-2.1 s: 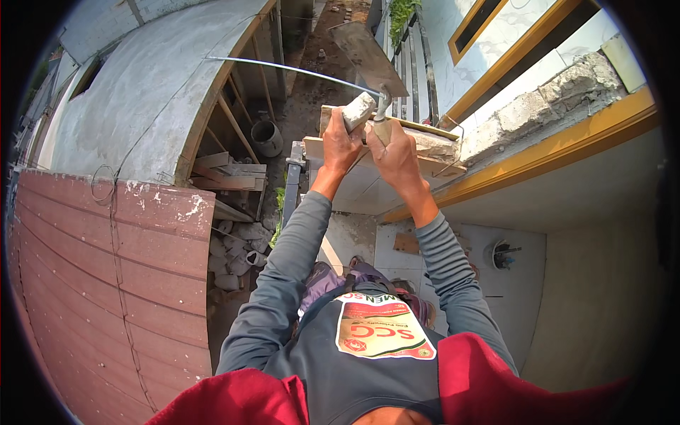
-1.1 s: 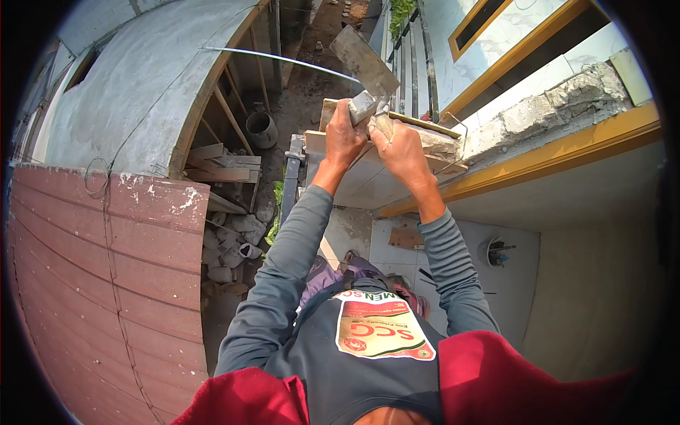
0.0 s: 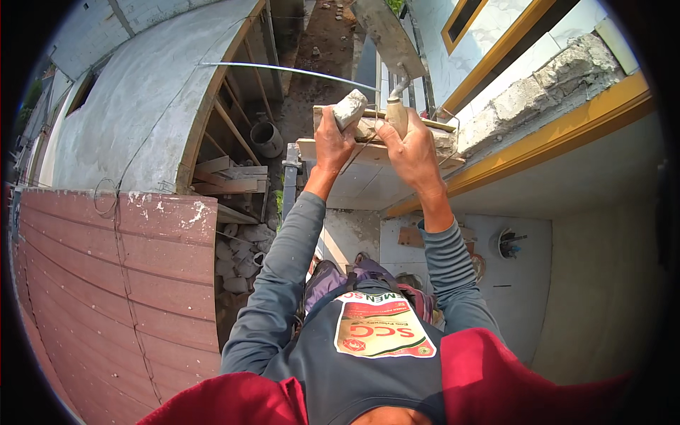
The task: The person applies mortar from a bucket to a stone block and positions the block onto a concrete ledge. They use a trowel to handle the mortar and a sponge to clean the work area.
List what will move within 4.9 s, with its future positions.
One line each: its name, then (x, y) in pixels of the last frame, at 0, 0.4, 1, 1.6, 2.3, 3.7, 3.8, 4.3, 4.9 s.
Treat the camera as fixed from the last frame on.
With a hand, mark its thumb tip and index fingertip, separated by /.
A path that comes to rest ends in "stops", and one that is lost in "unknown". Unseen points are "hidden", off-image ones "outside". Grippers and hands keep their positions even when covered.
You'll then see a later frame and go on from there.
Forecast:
metal trowel with wooden handle: (395, 55) (407, 73) (406, 61) (414, 48) (368, 74) (408, 48) (368, 70) (402, 51) (403, 45)
right hand: (379, 123)/(390, 116) (403, 122)/(408, 121) (394, 108)/(402, 114) (404, 94)/(405, 108) (392, 110)/(399, 124) (408, 91)/(402, 114) (397, 99)/(397, 120) (400, 96)/(397, 119) (400, 93)/(396, 108)

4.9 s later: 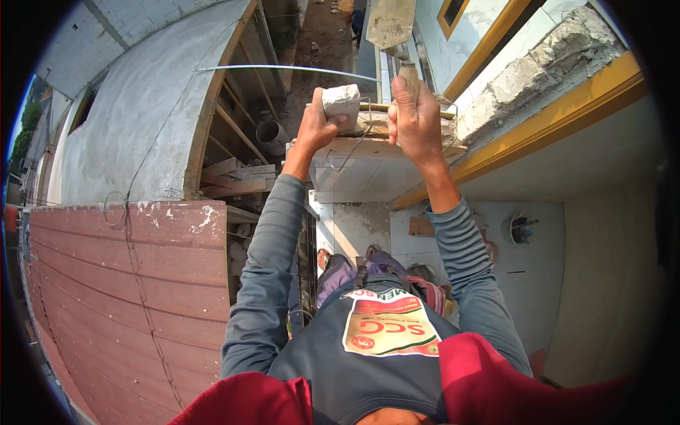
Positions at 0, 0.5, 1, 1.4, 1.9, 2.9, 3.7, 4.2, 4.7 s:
metal trowel with wooden handle: (390, 34) (349, 59) (400, 43) (350, 73) (395, 37) (356, 69) (366, 52) (391, 44) (371, 36)
right hand: (391, 85)/(390, 100) (379, 88)/(392, 110) (394, 97)/(397, 111) (387, 106)/(394, 124) (403, 85)/(401, 109) (385, 101)/(389, 121) (390, 94)/(392, 114) (395, 89)/(395, 108) (389, 81)/(396, 103)

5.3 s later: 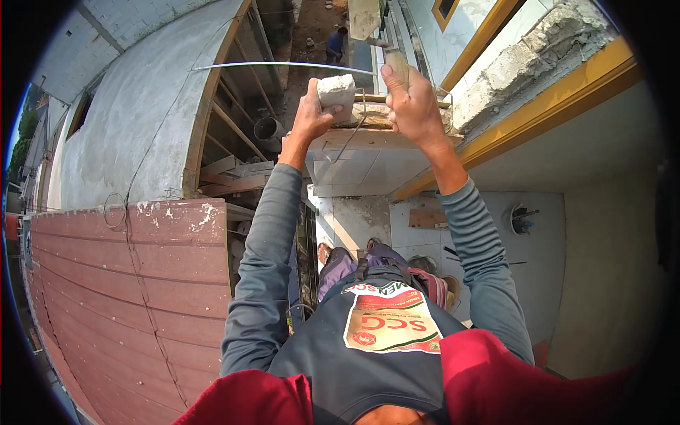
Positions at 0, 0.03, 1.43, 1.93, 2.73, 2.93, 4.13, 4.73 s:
metal trowel with wooden handle: (364, 25) (370, 27) (373, 34) (354, 41) (362, 42) (366, 29) (363, 51) (363, 52)
right hand: (378, 76)/(388, 97) (379, 76)/(389, 95) (386, 82)/(385, 104) (379, 78)/(386, 96) (374, 85)/(378, 106) (376, 78)/(377, 97) (377, 98)/(381, 115) (386, 96)/(386, 118)

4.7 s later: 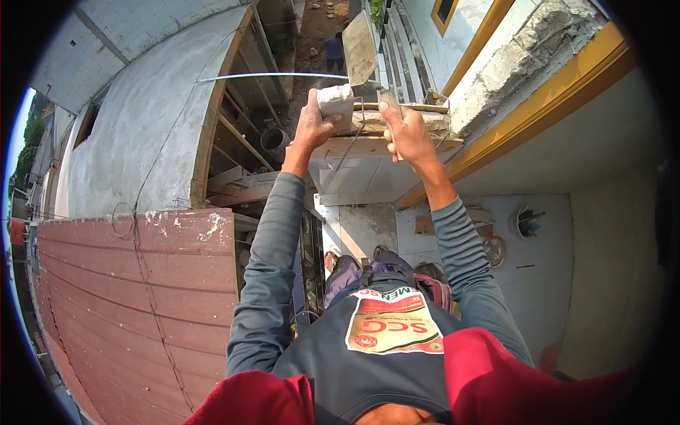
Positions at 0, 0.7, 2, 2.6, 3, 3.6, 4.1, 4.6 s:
metal trowel with wooden handle: (361, 61) (386, 46) (343, 69) (350, 59) (363, 37) (355, 46) (379, 48) (343, 62)
right hand: (385, 103)/(386, 125) (395, 90)/(392, 111) (371, 101)/(383, 122) (379, 90)/(386, 115) (374, 82)/(384, 110) (372, 93)/(386, 114) (388, 98)/(391, 123) (375, 97)/(386, 119)

